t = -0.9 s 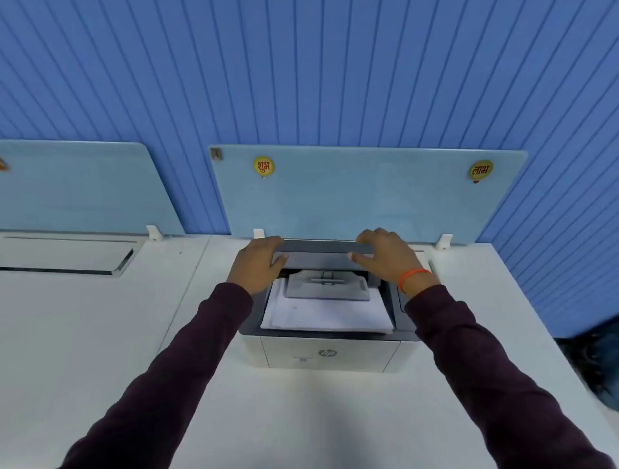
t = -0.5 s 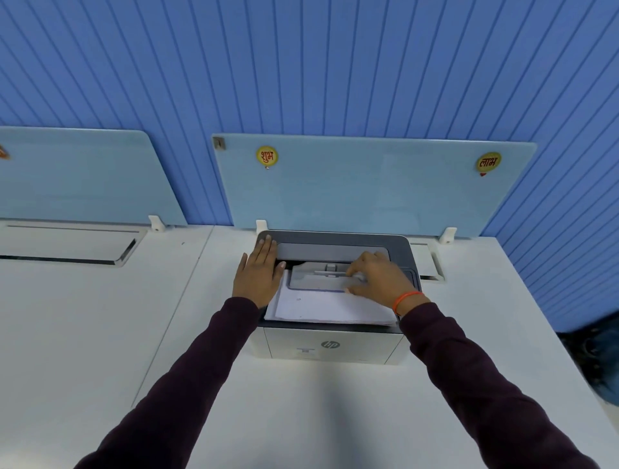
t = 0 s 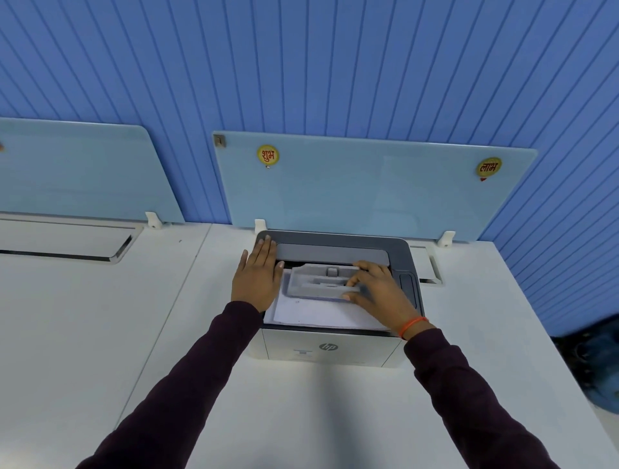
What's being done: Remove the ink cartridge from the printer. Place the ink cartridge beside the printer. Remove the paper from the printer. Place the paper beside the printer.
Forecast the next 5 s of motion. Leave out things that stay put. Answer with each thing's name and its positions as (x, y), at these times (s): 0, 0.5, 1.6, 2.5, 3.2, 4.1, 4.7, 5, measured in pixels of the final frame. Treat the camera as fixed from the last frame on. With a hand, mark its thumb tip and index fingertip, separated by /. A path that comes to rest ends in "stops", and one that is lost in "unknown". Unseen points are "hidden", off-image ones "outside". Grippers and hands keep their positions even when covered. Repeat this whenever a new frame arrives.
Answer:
grey plastic ink cartridge: (326, 281) (437, 247) hidden hidden (439, 322) stops
stack of white paper: (326, 305) (326, 305) (326, 305) (344, 256) (481, 317) (480, 327) (474, 329) (474, 329)
right hand: (346, 294)/(350, 285) (434, 273)/(445, 272) (432, 276)/(440, 277) (390, 270)/(378, 257) (478, 347)/(473, 324) (459, 341)/(457, 338) (378, 268)/(379, 265) (352, 283)/(359, 283)

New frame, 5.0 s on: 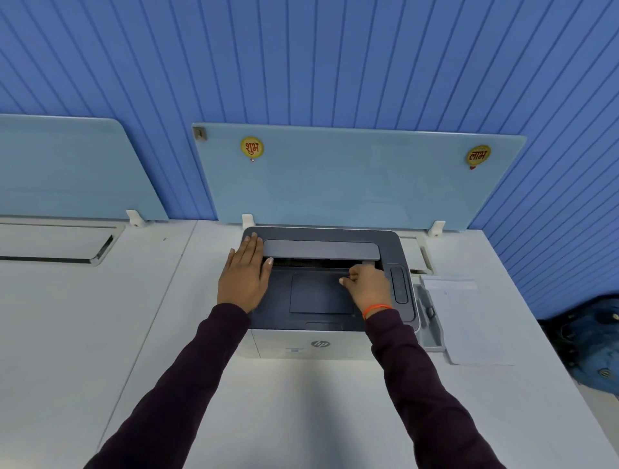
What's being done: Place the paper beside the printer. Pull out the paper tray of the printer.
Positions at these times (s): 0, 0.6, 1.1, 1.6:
right hand: (343, 278)/(351, 277) (350, 271)/(355, 264) (356, 283)/(357, 274) (358, 300)/(359, 288)

